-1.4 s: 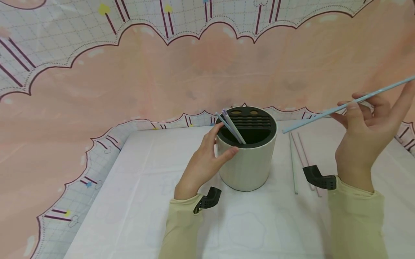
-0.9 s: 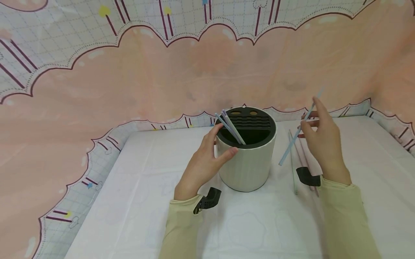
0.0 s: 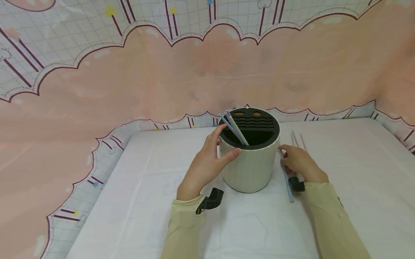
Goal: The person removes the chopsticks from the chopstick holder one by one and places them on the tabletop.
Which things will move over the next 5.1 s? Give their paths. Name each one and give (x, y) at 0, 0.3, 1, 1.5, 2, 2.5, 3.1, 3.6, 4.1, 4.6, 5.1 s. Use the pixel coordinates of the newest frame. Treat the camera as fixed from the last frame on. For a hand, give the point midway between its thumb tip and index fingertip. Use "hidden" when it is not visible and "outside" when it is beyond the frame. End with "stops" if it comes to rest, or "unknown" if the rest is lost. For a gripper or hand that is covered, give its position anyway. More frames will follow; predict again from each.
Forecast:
right hand: (276, 155) (278, 156) (269, 137) (271, 126) (274, 119) (273, 121) (274, 122) (275, 124) (259, 130) (251, 131) (250, 129)

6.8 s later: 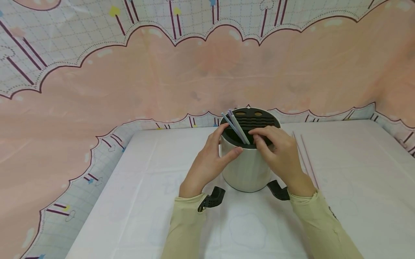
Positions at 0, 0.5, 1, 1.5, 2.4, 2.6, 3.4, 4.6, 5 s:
green chopstick: hidden hidden hidden hidden (254, 122) (262, 120) (296, 109) (321, 120) (313, 135)
right hand: (248, 135) (249, 133) (245, 130) (243, 134) (246, 137) (250, 131) (282, 111) (314, 113) (306, 124)

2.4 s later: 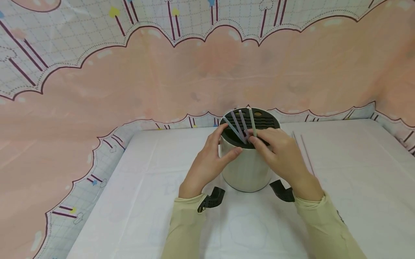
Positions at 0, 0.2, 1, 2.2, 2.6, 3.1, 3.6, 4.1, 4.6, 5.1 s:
green chopstick: (253, 124) (261, 122) (295, 111) (320, 121) (313, 136) (312, 151) (309, 156) (307, 158) (306, 160) (305, 165)
right hand: (246, 138) (249, 133) (281, 114) (314, 114) (305, 125) (305, 135) (301, 139) (298, 143) (296, 145) (295, 150)

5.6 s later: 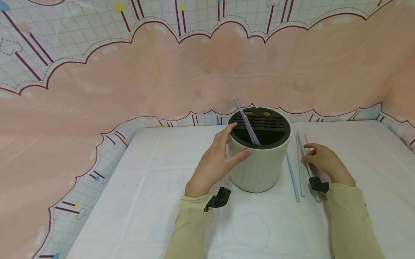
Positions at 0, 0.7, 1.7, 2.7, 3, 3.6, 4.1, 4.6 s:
purple chopstick: (252, 130) (252, 130) (252, 130) (252, 130) (252, 130) (251, 126) (252, 124) (264, 119)
right hand: (298, 153) (297, 134) (287, 116) (259, 128) (253, 133) (252, 137) (253, 136) (260, 132)

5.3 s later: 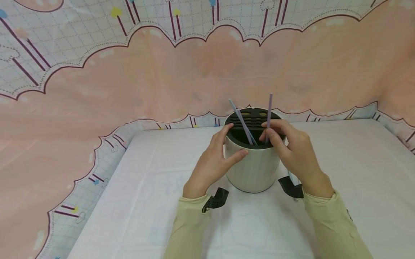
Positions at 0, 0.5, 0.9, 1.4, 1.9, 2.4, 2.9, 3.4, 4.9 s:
purple chopstick: (269, 119) (263, 124) (268, 120) (304, 111) (342, 108) (360, 118) (345, 112) (300, 151) (312, 171)
right hand: (261, 130) (257, 135) (260, 130) (290, 114) (335, 103) (379, 103) (339, 104) (292, 125) (305, 140)

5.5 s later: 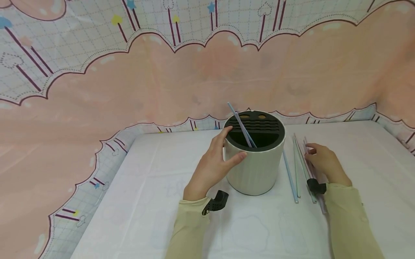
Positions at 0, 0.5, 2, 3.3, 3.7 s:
right hand: (301, 150) (301, 143) (279, 123) (269, 127) (270, 126)

